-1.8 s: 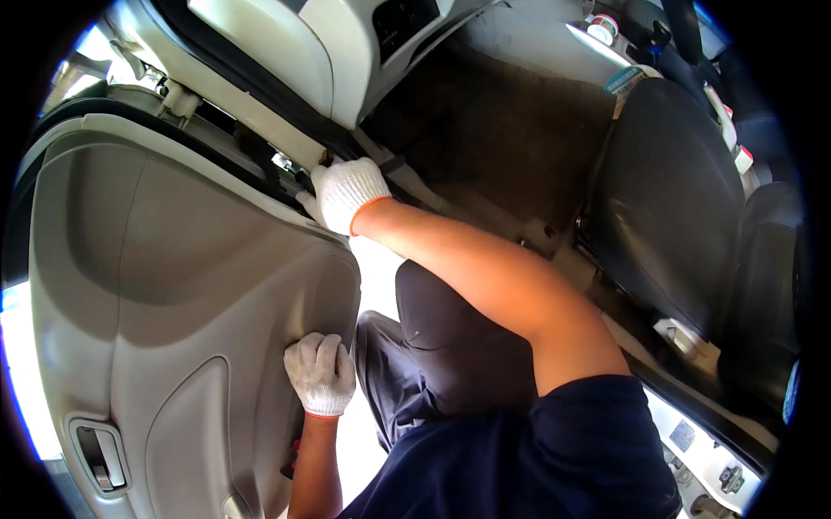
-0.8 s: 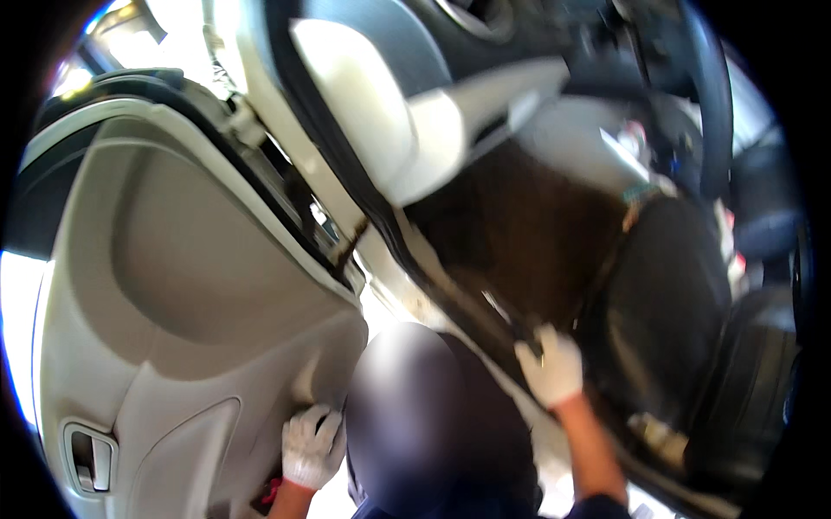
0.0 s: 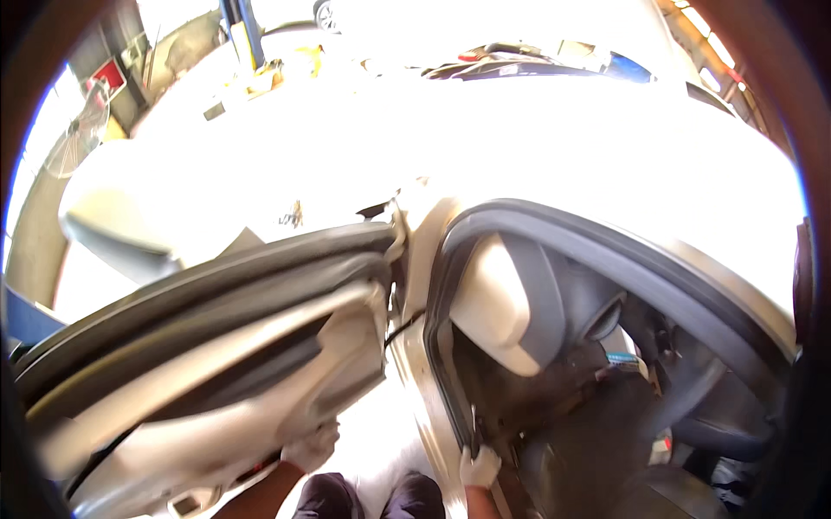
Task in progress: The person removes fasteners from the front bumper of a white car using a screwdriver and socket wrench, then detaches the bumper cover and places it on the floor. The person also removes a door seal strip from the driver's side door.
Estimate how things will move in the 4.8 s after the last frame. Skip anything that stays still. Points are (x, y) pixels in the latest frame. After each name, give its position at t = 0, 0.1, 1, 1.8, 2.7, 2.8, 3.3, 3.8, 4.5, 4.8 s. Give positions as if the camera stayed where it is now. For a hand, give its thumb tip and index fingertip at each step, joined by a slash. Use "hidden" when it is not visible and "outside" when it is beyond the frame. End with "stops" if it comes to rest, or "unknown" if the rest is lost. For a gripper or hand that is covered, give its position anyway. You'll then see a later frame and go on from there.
L-shaped socket wrench: (474, 435) (478, 429) outside outside (143, 344) (154, 341) (196, 285) (249, 242) stops
white car door: (234, 383) (232, 379) (125, 483) outside outside outside (201, 517) outside stops
white front fender panel: hidden hidden (312, 135) (312, 135) (312, 135) (312, 135) (312, 135) (312, 135) (312, 135) (364, 164)
left hand: (322, 427)/(330, 425) (334, 447)/(335, 435) outside outside (80, 338)/(90, 333) (86, 323)/(96, 319) (136, 241)/(144, 242) (167, 215)/(178, 216) (231, 147)/(244, 150) (340, 116)/(370, 117)
right hand: (466, 447)/(478, 451) (466, 449)/(479, 451) outside unknown

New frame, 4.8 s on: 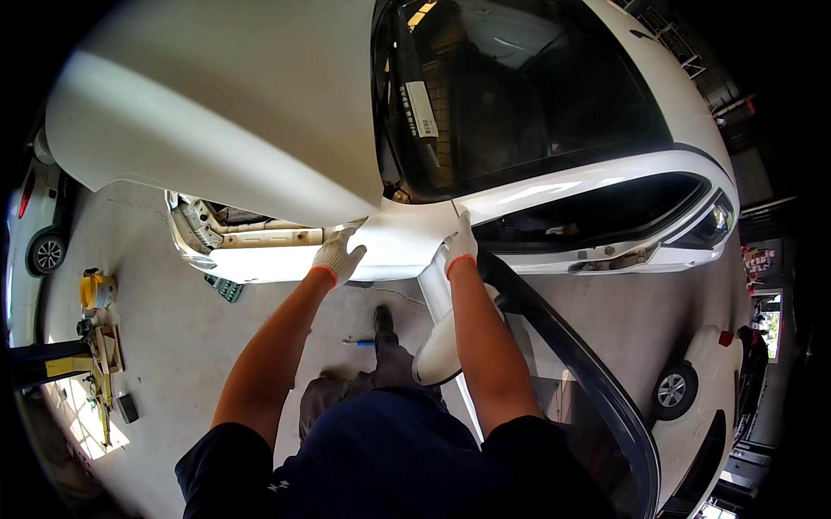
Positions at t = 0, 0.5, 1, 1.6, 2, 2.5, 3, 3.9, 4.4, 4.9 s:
white car door: (532, 376) (532, 376) (532, 376) (538, 389) (547, 366) (565, 324) (571, 295) (511, 258) stops
white front fender panel: (377, 247) (390, 249) (388, 262) (380, 282) (373, 288) (373, 293) (374, 295) (369, 299) (374, 326) (392, 338)
left hand: (362, 250)/(352, 232) (378, 222)/(368, 221) (390, 238)/(379, 239) (386, 270)/(376, 273) (383, 279)/(370, 279) (384, 290)/(370, 291) (387, 294)/(372, 293) (355, 305)/(338, 292) (372, 342)/(360, 331) (408, 359)/(396, 353)
right hand: (469, 214)/(446, 224) (467, 219)/(456, 234) (475, 246)/(463, 249) (578, 334)/(580, 339) (588, 313)/(590, 317) (597, 275)/(600, 275) (603, 239)/(607, 233) (455, 311)/(432, 303) (463, 354)/(442, 345) (480, 359)/(464, 353)

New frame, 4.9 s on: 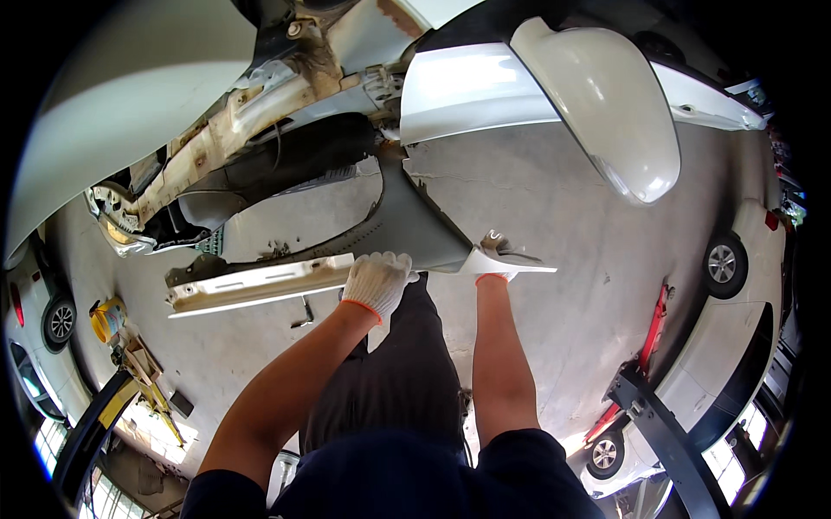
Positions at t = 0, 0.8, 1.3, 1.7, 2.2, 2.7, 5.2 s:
white front fender panel: (390, 244) (392, 256) (397, 276) (399, 278) (361, 257) (291, 172) (285, 156)
blue-handled screwdriver: (370, 244) (370, 244) (370, 244) (370, 244) (370, 244) (370, 244) (355, 149)
left hand: (415, 276)/(395, 271) (432, 296)/(425, 292) (400, 316)/(394, 311) (398, 320)/(393, 312) (326, 278)/(311, 273) (256, 180)/(252, 189) (167, 161)/(148, 150)
right hand: (521, 243)/(497, 239) (512, 272)/(495, 263) (499, 277)/(478, 274) (496, 275)/(476, 277) (468, 230)/(435, 229) (391, 129)/(387, 118) (378, 129)/(370, 127)

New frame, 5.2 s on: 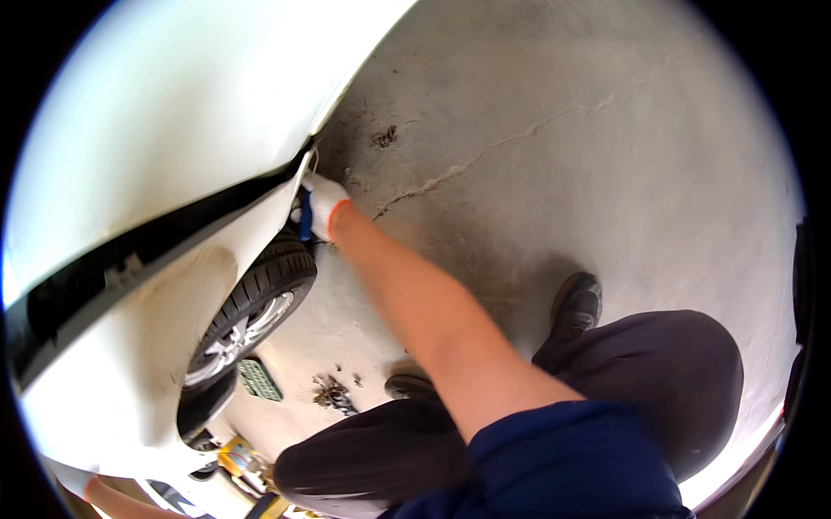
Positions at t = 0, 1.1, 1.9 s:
white front fender panel: (130, 350) (162, 428) (185, 390)
blue-handled screwdriver: (305, 218) (284, 271) (324, 216)
left hand: (54, 427)/(46, 419) (86, 492)/(83, 487) (242, 438)/(231, 430)
right hand: (300, 168)/(289, 174) (277, 224)/(266, 236) (319, 175)/(309, 186)

